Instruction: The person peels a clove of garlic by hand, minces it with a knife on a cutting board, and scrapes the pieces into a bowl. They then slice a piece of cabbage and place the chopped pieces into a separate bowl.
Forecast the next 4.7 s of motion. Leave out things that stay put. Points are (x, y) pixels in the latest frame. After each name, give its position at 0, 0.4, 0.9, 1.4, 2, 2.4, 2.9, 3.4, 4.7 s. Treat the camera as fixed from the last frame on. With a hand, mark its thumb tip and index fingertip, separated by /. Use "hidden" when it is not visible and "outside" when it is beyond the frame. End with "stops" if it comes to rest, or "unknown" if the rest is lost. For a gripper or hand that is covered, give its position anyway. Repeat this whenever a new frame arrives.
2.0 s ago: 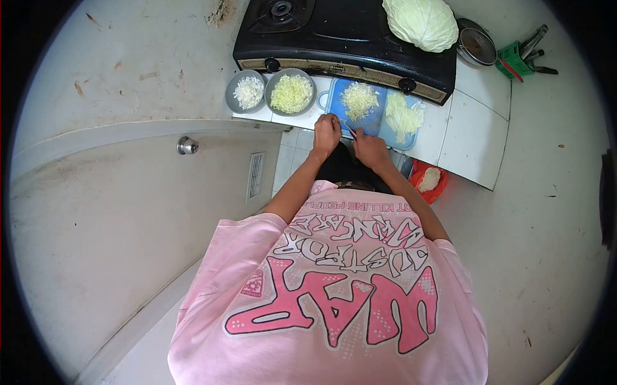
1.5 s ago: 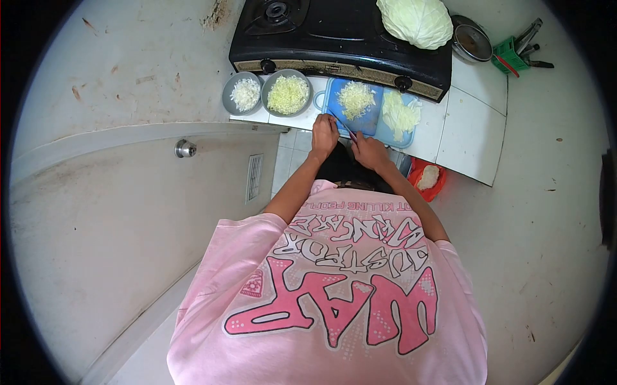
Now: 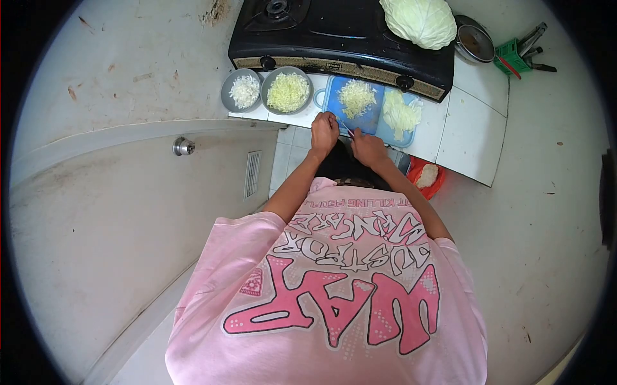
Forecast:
kitchen knife with dark red handle: (347, 129) (348, 128) (344, 128) (344, 126) (349, 131) (354, 125) (355, 137) (363, 116) (396, 168)
left hand: (332, 119)/(333, 119) (332, 119)/(333, 119) (331, 119)/(331, 119) (332, 118)/(332, 118) (333, 117)/(332, 118) (333, 118)/(332, 119) (316, 118)/(321, 118) (330, 117)/(331, 105) (398, 116)/(410, 110)
right hand: (352, 142)/(359, 135) (353, 139)/(360, 133) (349, 140)/(355, 135) (350, 137)/(356, 132) (355, 141)/(361, 136) (362, 138)/(366, 133) (360, 145)/(365, 139) (367, 126)/(373, 120) (387, 173)/(388, 177)

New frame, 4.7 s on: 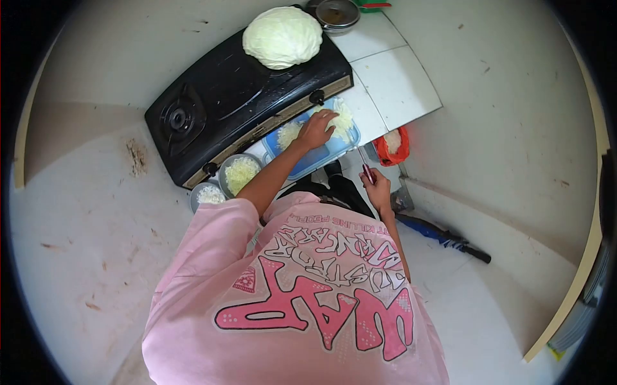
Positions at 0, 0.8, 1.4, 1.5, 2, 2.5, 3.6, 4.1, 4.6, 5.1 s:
kitchen knife with dark red handle: (364, 165) (346, 140) (330, 129) (331, 129) (303, 127) stops
pale cabbage leaf piece: (335, 121) (321, 128) (293, 145) (296, 148) (282, 151) (268, 156) (276, 152) (283, 149) (284, 155) (281, 159)
left hand: (333, 127)/(338, 114) (314, 127)/(316, 123) (295, 144)/(290, 137) (298, 147)/(294, 141) (281, 151)/(278, 146) (264, 154)/(258, 156) (274, 147)/(272, 142) (282, 145)/(279, 133) (281, 149)/(283, 146) (279, 156)/(278, 151)
right hand: (362, 174)/(365, 176) (352, 155)/(356, 148) (341, 144)/(343, 133) (340, 138)/(344, 130) (295, 140)/(291, 141) (273, 147)/(269, 142) (282, 144)/(282, 140) (289, 146)/(287, 142) (286, 150)/(287, 146) (283, 155)/(283, 150)

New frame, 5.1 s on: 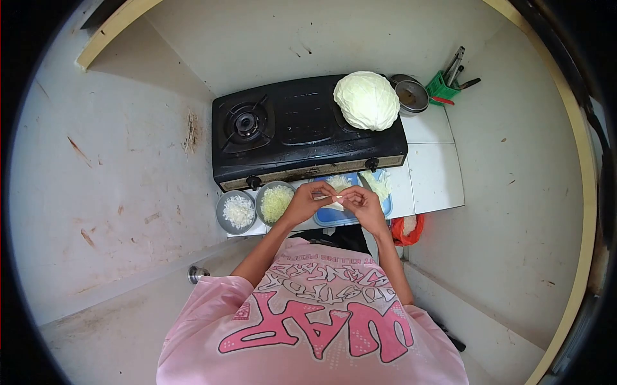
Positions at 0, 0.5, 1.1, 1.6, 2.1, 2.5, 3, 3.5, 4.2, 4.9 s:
left hand: (335, 200)/(335, 196) (332, 203)/(331, 202) (330, 203)/(329, 201) (328, 206)/(328, 202) (328, 209)/(329, 203) (321, 209)/(323, 204) (319, 207)/(322, 203) (321, 205)/(327, 199) (319, 207)/(323, 202) (317, 204)/(319, 200)

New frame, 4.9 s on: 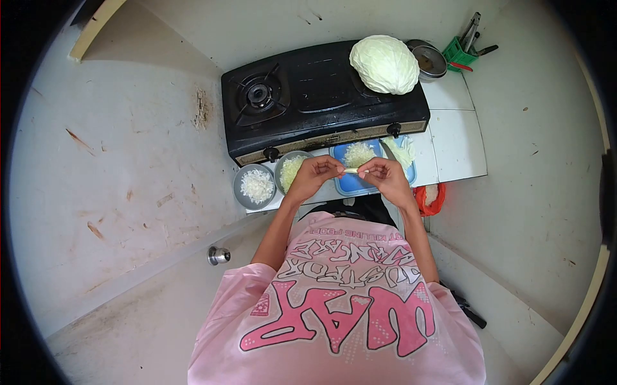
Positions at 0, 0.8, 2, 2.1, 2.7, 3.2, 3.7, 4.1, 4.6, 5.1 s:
pale cabbage leaf piece: (351, 170) (355, 172) (361, 170) (359, 169) (357, 168) (360, 167) (352, 167) (355, 161) stops
left hand: (341, 172)/(344, 167) (347, 174)/(349, 173) (355, 171)/(356, 168) (354, 172)/(355, 168) (355, 172)/(356, 169) (351, 169)/(352, 167) (348, 168)/(348, 166) (349, 163)/(350, 158) stops
right hand: (362, 176)/(360, 172) (360, 173)/(360, 171) (362, 172)/(360, 168) (363, 172)/(361, 168) (361, 169)/(361, 164) (360, 172)/(360, 168) (359, 166)/(355, 164) (360, 161)/(357, 156) (358, 161)/(357, 154) (363, 162)/(365, 155)

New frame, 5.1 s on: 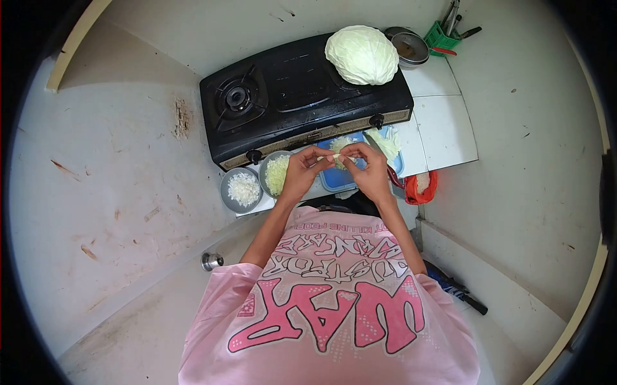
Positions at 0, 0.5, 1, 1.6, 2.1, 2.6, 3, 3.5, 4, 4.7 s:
kitchen knife with dark red handle: (376, 147) (376, 147) (376, 147) (376, 147) (376, 147) (376, 147) (376, 147) (376, 147) (381, 153) (383, 165)
pale cabbage leaf piece: (335, 156) (335, 151) (332, 153) (328, 157) (322, 159) (322, 159) (340, 151) (352, 158) (334, 176) (335, 178)
left hand: (331, 160)/(333, 155) (327, 154)/(329, 148) (328, 157)/(329, 149) (325, 164)/(324, 157) (319, 165)/(317, 156) (320, 163)/(317, 152) (339, 162)/(335, 141) (352, 165)/(353, 158) (339, 179)/(333, 175) (338, 178)/(336, 176)
right hand: (342, 158)/(344, 151) (339, 152)/(343, 146) (337, 157)/(340, 147) (333, 163)/(331, 152) (328, 165)/(328, 155) (330, 165)/(329, 156) (345, 158)/(345, 152) (364, 164)/(356, 163) (385, 171)/(389, 162) (391, 178)/(394, 166)

